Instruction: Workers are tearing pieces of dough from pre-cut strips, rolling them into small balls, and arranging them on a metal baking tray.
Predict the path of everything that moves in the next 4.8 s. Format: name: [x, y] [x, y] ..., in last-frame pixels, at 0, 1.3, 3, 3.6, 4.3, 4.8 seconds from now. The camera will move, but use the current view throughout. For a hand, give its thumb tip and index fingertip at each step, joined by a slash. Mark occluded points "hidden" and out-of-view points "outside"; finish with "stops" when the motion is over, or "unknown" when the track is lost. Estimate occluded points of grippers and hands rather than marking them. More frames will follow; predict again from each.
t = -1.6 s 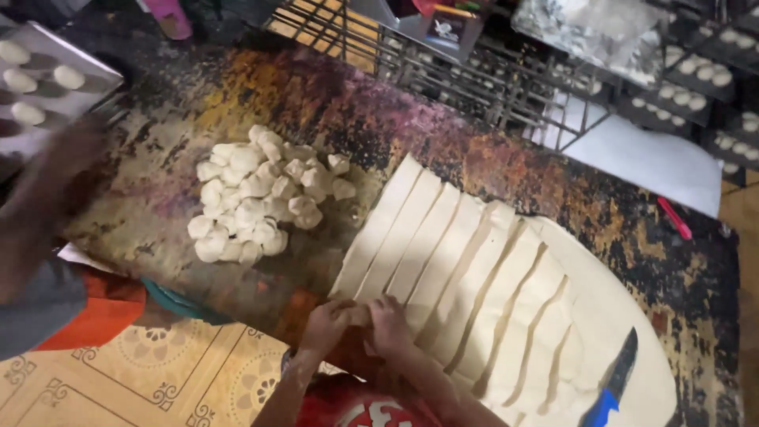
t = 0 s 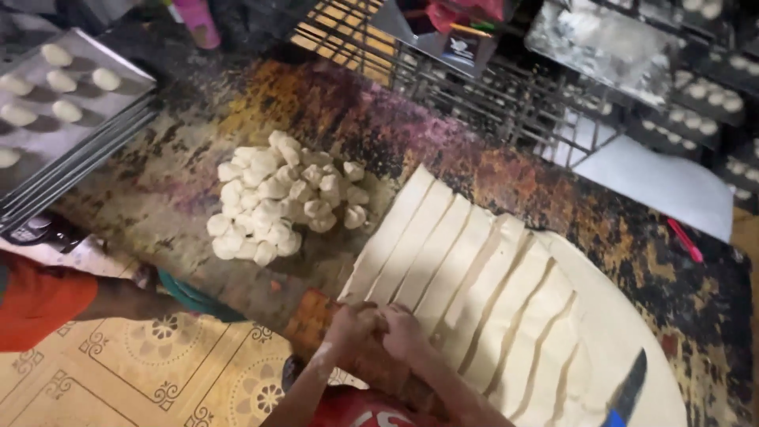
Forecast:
long dough strip: [480, 291] [480, 291] [512, 288] [380, 321] [355, 354] [386, 331]
left hand: [374, 333]/[382, 330] [356, 332]/[361, 325] [536, 237]/[531, 212] [293, 296]/[302, 279] [321, 317]/[313, 313] [300, 332]/[306, 298]
right hand: [380, 330]/[379, 321] [371, 359]/[372, 310] [544, 261]/[552, 243] [482, 307]/[495, 281] [391, 381]/[393, 351] [299, 357]/[310, 322]

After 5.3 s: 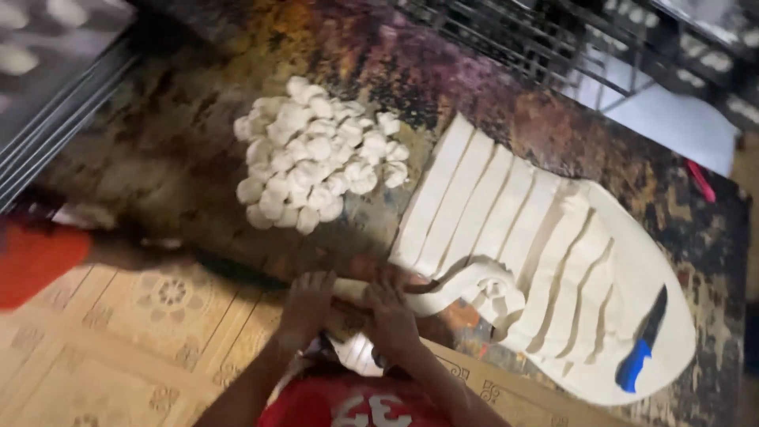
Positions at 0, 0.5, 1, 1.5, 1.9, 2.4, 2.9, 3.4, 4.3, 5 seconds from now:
long dough strip: [436, 299] [463, 307] [475, 308] [472, 300] [471, 296] [476, 302] [481, 299] [494, 300] [497, 310] [509, 301]
left hand: [336, 301]/[334, 279] [354, 309]/[360, 316] [346, 278]/[349, 295] [375, 306]/[363, 294] [379, 294]/[374, 299] [342, 251]/[328, 248] [379, 292]/[380, 301] [361, 255]/[359, 270] [387, 289]/[388, 293] [379, 288]/[364, 249]
right hand: [361, 318]/[368, 283] [369, 342]/[361, 296] [364, 335]/[363, 325] [372, 321]/[366, 303] [375, 320]/[373, 291] [365, 320]/[363, 313] [390, 322]/[381, 296] [377, 321]/[393, 319] [409, 329]/[386, 308] [396, 299]/[388, 263]

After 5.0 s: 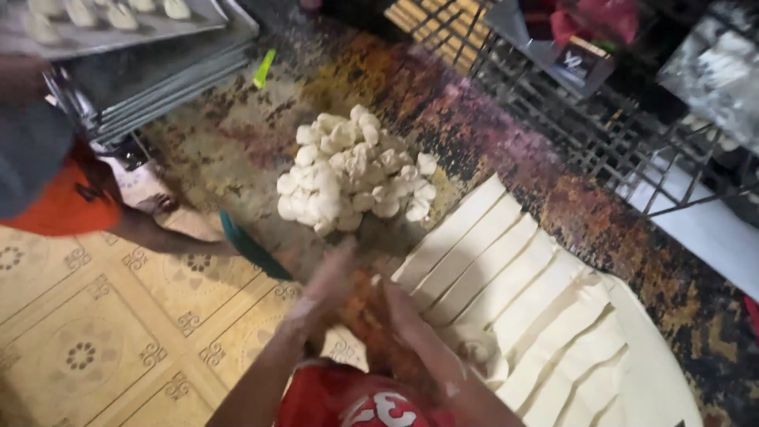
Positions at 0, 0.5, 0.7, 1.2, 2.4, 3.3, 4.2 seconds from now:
long dough strip: [472, 344] [468, 345] [470, 345] [484, 354] [488, 359] [482, 352] [447, 340]
left hand: [357, 294]/[354, 254] [382, 316]/[379, 323] [387, 298]/[378, 310] [363, 269]/[364, 231] [388, 291]/[389, 263] [428, 293]/[422, 299] [388, 319]/[397, 307]
right hand: [370, 310]/[374, 275] [382, 330]/[383, 316] [384, 321]/[384, 318] [367, 320]/[366, 306] [424, 287]/[417, 282] [418, 328]/[429, 335] [401, 331]/[392, 311]

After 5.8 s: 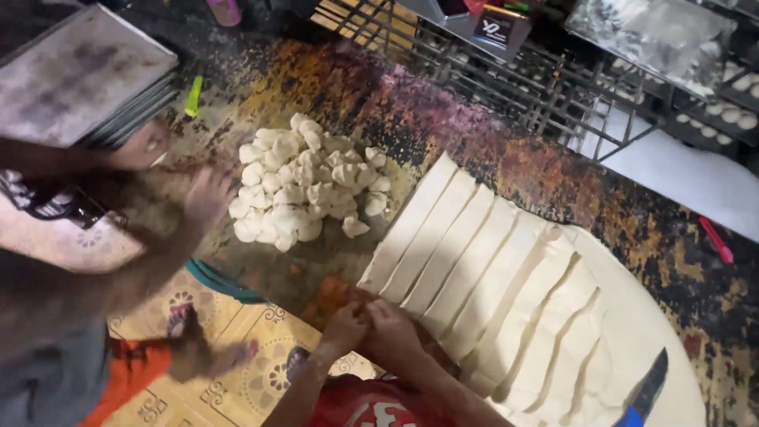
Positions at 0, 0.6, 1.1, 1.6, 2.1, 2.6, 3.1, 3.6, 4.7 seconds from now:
long dough strip: [522, 308] [522, 308] [522, 308] [522, 308] [522, 308] [522, 308] [522, 308] [522, 308] [540, 295]
left hand: [365, 321]/[366, 316] [369, 291]/[362, 308] [361, 254]/[358, 254] [379, 321]/[382, 317] [390, 292]/[389, 300] [408, 309]/[403, 283] [361, 311]/[349, 317] [293, 219]/[296, 209] unknown
right hand: [351, 330]/[353, 315] [365, 325]/[368, 324] unknown

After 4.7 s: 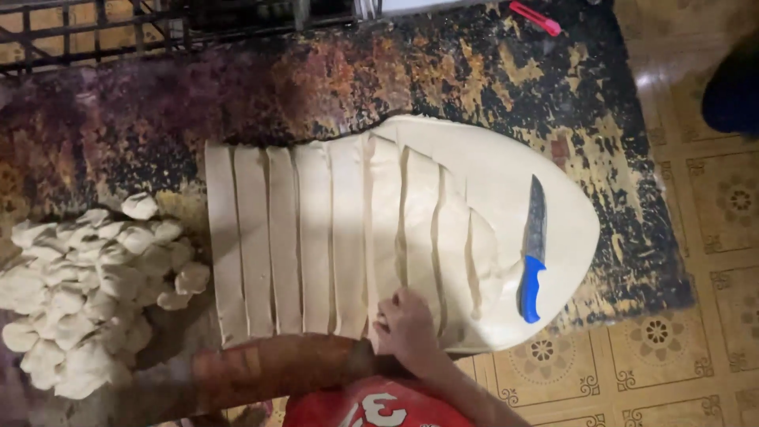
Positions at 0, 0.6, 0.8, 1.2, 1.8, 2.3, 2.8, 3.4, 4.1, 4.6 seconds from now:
long dough strip: [383, 231] [384, 244] [330, 293] [277, 358] [295, 333] [283, 356] [306, 330] [298, 337] [314, 322] [297, 342]
right hand: [374, 323]/[384, 313] [371, 319]/[396, 272] [371, 316]/[401, 275] [309, 393]/[310, 362] [267, 380]/[264, 376] [199, 425]/[185, 401] outside/[191, 416] outside [222, 417]/[235, 390] [190, 424]/[199, 418]

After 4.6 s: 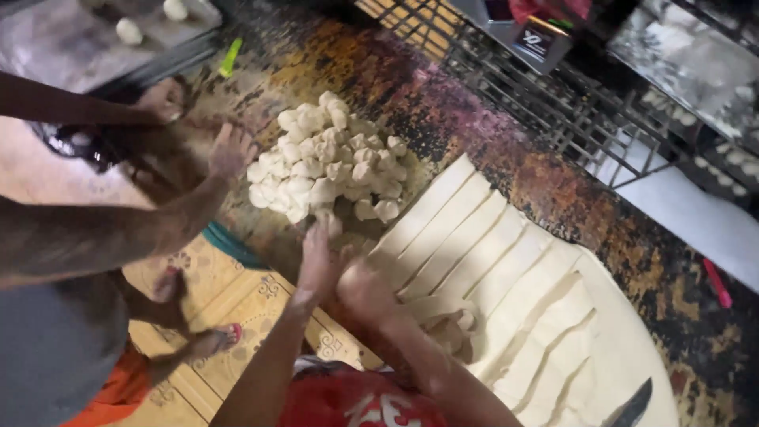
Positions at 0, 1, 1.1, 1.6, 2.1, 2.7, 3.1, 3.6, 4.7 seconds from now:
long dough strip: [439, 308] [442, 312] [450, 312] [447, 312] [444, 311] [451, 320] [447, 317] [450, 328] [449, 348]
left hand: [350, 249]/[323, 214] [354, 244]/[332, 220] [360, 261]/[342, 228] [376, 293]/[378, 294] [371, 270]/[366, 283] [382, 310]/[383, 315] [372, 277]/[368, 285] [373, 310]/[379, 307] [371, 247]/[369, 252]
right hand: [344, 285]/[349, 288] [343, 287]/[347, 287] [359, 287]/[366, 269] [363, 323]/[374, 288] [369, 305]/[380, 310] [393, 325]/[389, 296] [373, 319]/[379, 321] [391, 326]/[379, 303] [369, 293]/[370, 306]

